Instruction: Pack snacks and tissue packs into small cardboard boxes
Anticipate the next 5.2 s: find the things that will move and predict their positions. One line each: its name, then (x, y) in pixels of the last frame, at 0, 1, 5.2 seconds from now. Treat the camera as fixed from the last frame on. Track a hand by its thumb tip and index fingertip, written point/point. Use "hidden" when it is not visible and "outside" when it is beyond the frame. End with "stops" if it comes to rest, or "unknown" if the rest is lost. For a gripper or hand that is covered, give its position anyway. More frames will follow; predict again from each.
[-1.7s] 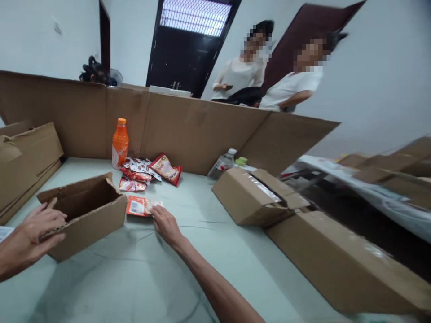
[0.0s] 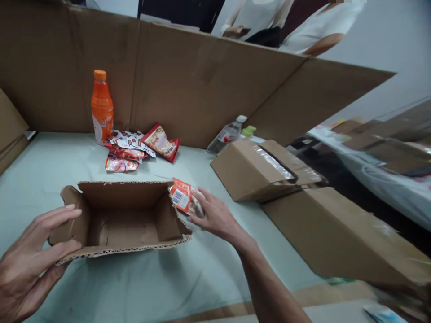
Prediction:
small brown cardboard box: (125, 223) (115, 260) hidden
orange snack packet: (185, 198) (115, 241) (118, 246)
left hand: (57, 260)/(85, 243) (44, 277)/(65, 279) unknown
right hand: (190, 215)/(189, 194) (154, 240)/(131, 245) (197, 213)/(190, 212)

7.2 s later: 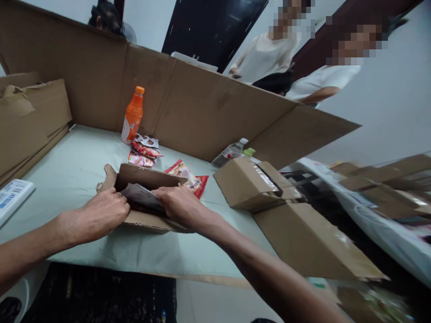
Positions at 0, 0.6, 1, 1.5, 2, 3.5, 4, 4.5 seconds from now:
small brown cardboard box: (150, 202) (151, 200) (149, 198) (149, 201) (151, 198) (282, 222) stops
red and yellow snack bag: (187, 178) (187, 178) (187, 178) (187, 178) (187, 178) (187, 178) (171, 175) (180, 171)
white packet with dark red squares: (141, 197) (149, 202) (149, 202) hidden hidden hidden hidden hidden
left hand: (115, 207)/(118, 218) (106, 207)/(125, 198) (113, 205)/(120, 190) (119, 194)/(122, 174) (114, 192)/(121, 181) (122, 221)/(133, 208) unknown
right hand: (165, 204)/(154, 206) (183, 188)/(174, 183) (177, 220)/(173, 204) (170, 209)/(164, 189) (160, 226)/(154, 191) (207, 189)/(210, 188) (178, 178)/(179, 180) (200, 179)/(200, 175)

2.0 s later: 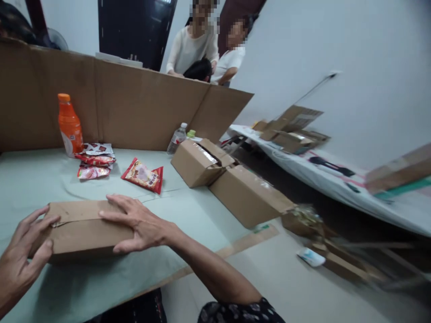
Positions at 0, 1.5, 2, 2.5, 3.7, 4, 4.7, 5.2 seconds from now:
small brown cardboard box: (89, 230) (214, 204) stops
small taped cardboard box: outside outside outside hidden (97, 227) (91, 223) (93, 222) (88, 227)
red and yellow snack bag: (143, 175) (143, 175) (125, 185) (125, 181) stops
red snack bag: (96, 160) (96, 160) (96, 160) (96, 160) (96, 160) (96, 160) (113, 127) (77, 223)
left hand: (49, 237)/(59, 219) (77, 262)/(89, 239) unknown
right hand: (113, 255)/(98, 216) (162, 186)/(167, 183) (135, 184)/(139, 185) (150, 180)/(152, 175) (112, 206)/(106, 196) (115, 169)/(113, 172) (126, 148)/(123, 150) (119, 222)/(115, 231)

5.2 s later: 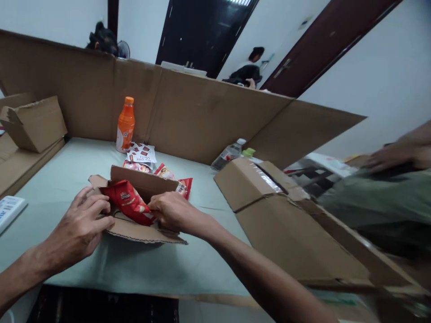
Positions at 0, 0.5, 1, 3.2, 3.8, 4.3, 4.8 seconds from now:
small taped cardboard box: (138, 208) (146, 215) (148, 212) (150, 213) (151, 212) (150, 229) (153, 228)
red snack bag: (129, 202) (133, 210) (142, 204) (146, 222) stops
white packet with dark red squares: (141, 155) (141, 155) (141, 155) (139, 200) (138, 211) (137, 216) (137, 216)
white packet with dark red squares: hidden hidden hidden (145, 152) (145, 152) (148, 150) (153, 134)
left hand: (100, 220)/(112, 225) (105, 216)/(116, 222) (108, 216)/(114, 224) (112, 220)/(124, 231) (113, 228)/(125, 227) (121, 237)/(128, 233) (124, 236)/(130, 230)
right hand: (161, 214)/(155, 221) (164, 219)/(161, 226) (170, 216)/(169, 223) (166, 205)/(153, 212) (152, 220)/(138, 225) (157, 157)/(151, 150) (161, 148)/(157, 150)

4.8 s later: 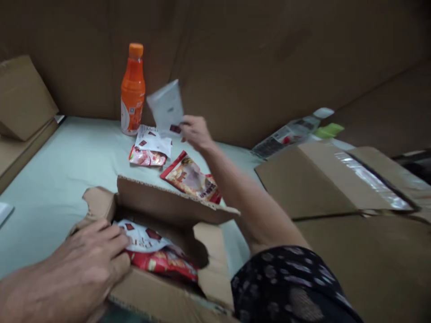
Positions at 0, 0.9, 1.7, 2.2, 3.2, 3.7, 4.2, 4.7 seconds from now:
small taped cardboard box: (165, 251) (157, 234) (148, 232) (171, 255) (273, 175) stops
small cardboard box with torn flaps: (24, 99) (24, 99) (24, 99) (24, 99) (24, 99) (24, 99) (5, 108) (105, 233)
red and yellow snack bag: (193, 179) (193, 179) (193, 179) (193, 179) (193, 179) (172, 183) (167, 176) (193, 191)
white packet with dark red squares: (166, 108) (151, 248) hidden hidden hidden hidden hidden hidden
left hand: (118, 288)/(129, 276) (82, 284)/(106, 277) (105, 233)/(114, 207) (132, 273)/(153, 246) (104, 246)/(115, 230) (29, 165)/(2, 136) (9, 116)/outside (56, 257)/(33, 183)
right hand: (178, 128)/(172, 131) (206, 251)/(183, 237) outside/(181, 241) outside/(215, 270) (252, 203)/(265, 191) (184, 180)/(186, 179) (183, 179)/(184, 178) (201, 189)/(200, 187)

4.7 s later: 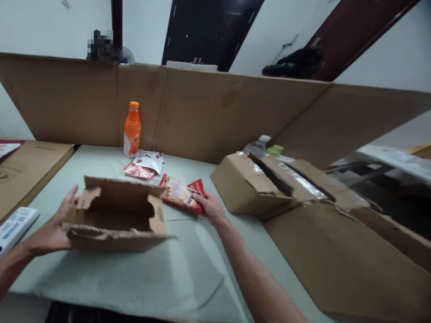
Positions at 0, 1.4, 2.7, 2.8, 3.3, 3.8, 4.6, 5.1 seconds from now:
small cardboard box with torn flaps: (120, 215) (151, 248) (148, 244) (148, 240) (151, 241) (147, 239) (148, 239) (155, 236)
red and yellow snack bag: (182, 195) hidden (151, 247) stops
pink and white snack packet: (139, 171) (139, 171) (139, 171) (139, 171) (136, 169) (205, 162) (141, 232) (146, 227)
left hand: (85, 234)/(73, 182) (111, 251)/(110, 260) (116, 258)/(126, 250) (118, 256)/(120, 256) (120, 265)/(130, 258) (119, 258)/(121, 258) (117, 256)/(134, 243) (121, 260)/(143, 242)

